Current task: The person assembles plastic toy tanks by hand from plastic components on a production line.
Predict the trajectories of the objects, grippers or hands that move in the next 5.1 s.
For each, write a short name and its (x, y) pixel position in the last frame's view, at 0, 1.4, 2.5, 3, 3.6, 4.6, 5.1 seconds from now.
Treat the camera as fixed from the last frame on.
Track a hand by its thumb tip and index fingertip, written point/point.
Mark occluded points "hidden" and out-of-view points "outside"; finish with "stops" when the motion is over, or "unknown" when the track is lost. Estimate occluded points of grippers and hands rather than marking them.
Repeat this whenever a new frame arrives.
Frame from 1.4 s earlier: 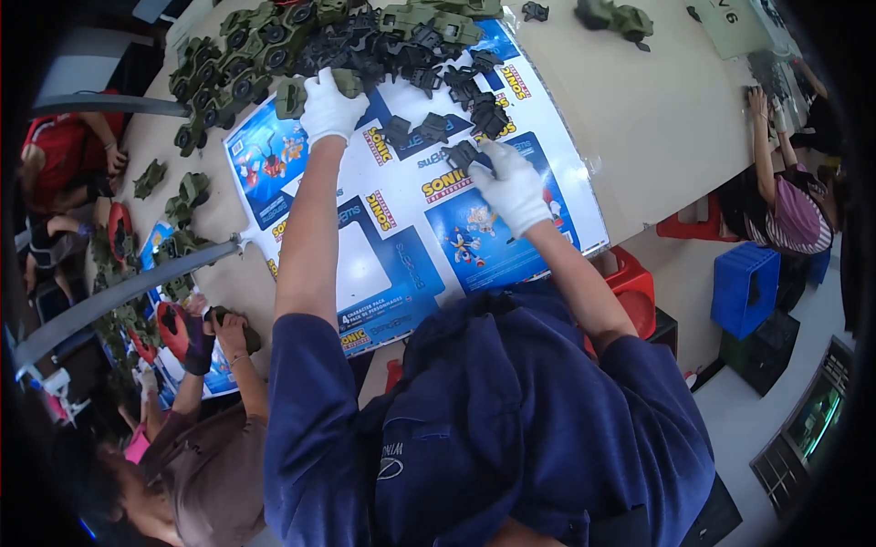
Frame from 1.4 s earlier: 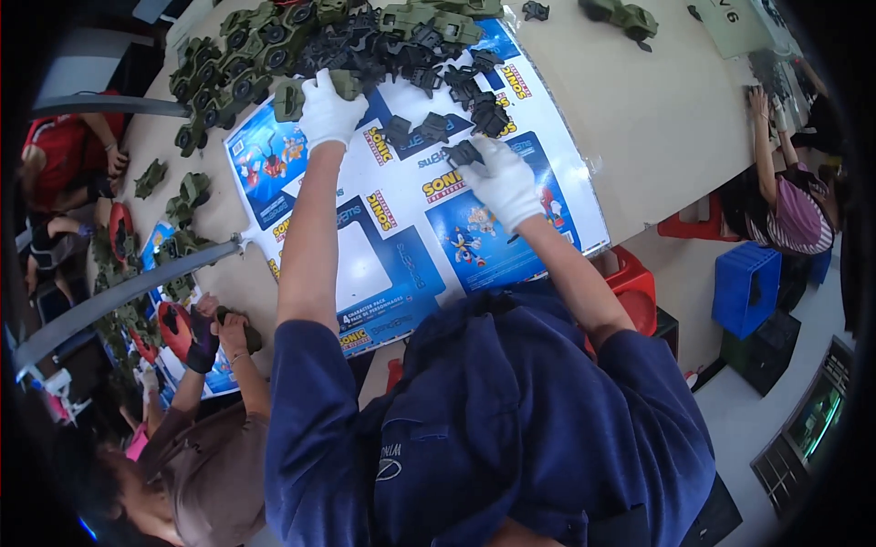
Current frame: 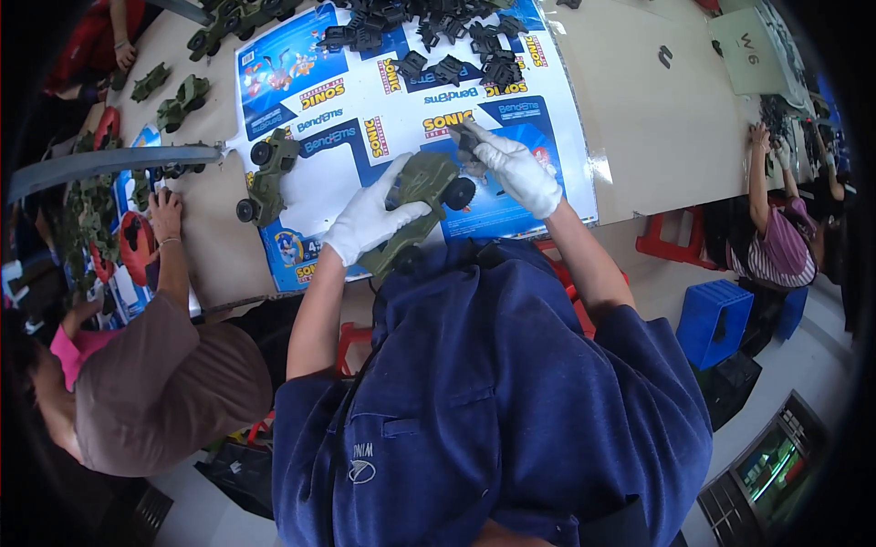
green toy military vehicle: (415, 209) (436, 203) (590, 54) (637, 19) (637, 19) hidden hidden
green toy military vehicle: (268, 175) (268, 175) (263, 164) (378, 177) (373, 173) (428, 203) (430, 210)
small black plastic part: (465, 137) (451, 118) hidden hidden hidden hidden hidden
small black plastic part: hidden hidden hidden (496, 75) (470, 132) (471, 140) (474, 147)
small black plastic part: hidden hidden hidden (503, 61) (476, 99) (516, 119) (516, 119)
left hand: (425, 207)/(405, 154) (445, 171)/(392, 117) (299, 155)/(242, 156) (397, 180)/(385, 166) (368, 164)/(353, 162) (468, 212)/(429, 156) (468, 216)/(418, 159)
right hand: (479, 145)/(463, 125) (466, 184)/(453, 107) (632, 82)/(611, 75) (489, 86)/(499, 70) (471, 144)/(472, 113) (487, 155)/(466, 131) (491, 168)/(473, 138)

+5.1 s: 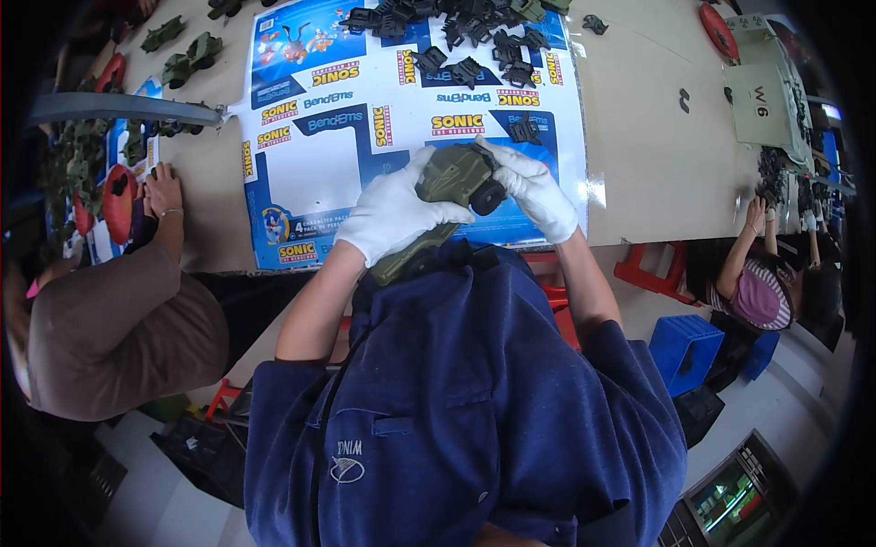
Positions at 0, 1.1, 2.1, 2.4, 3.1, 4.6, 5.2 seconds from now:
green toy military vehicle: (435, 208) (444, 204) (619, 82) (619, 82) (619, 82) hidden hidden
green toy military vehicle: hidden hidden (201, 34) (201, 34) (352, 128) outside hidden
small black plastic part: (482, 152) (452, 122) hidden hidden hidden hidden hidden
small black plastic part: (524, 131) (524, 131) (524, 131) (524, 131) (527, 135) (481, 128) (470, 114)
left hand: (467, 219)/(424, 154) (440, 143)/(439, 114) (387, 93)/(388, 92) (393, 95)/(380, 95) (319, 151)/(341, 142) (454, 208)/(446, 159) (458, 179)/(455, 146)
right hand: (497, 175)/(481, 142) (450, 202)/(469, 105) (497, 134)/(498, 132) (365, 178)/(381, 182) (525, 143)/(539, 126) (510, 148)/(477, 118) (486, 183)/(472, 112)

